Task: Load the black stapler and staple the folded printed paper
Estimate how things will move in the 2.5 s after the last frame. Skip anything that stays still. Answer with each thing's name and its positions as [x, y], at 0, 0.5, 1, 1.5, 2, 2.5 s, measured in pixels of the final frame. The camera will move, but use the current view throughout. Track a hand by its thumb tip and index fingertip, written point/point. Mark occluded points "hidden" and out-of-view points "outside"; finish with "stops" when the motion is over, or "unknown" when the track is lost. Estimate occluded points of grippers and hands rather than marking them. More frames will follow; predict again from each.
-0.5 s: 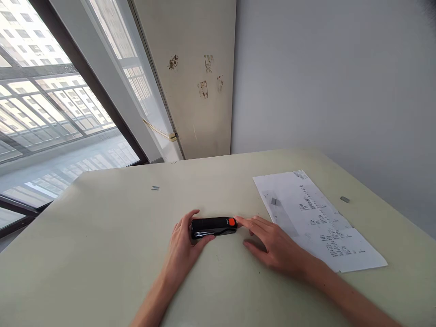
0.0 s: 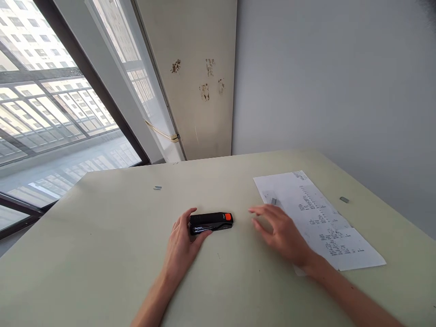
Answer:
small strip of metal staples: [275, 202] [274, 201] [343, 198] stops
right hand: [257, 220]/[249, 213] [274, 202]/[273, 198] [344, 189]/[349, 189] [331, 191]/[331, 191] [293, 204]/[291, 206] [285, 208]/[284, 210]

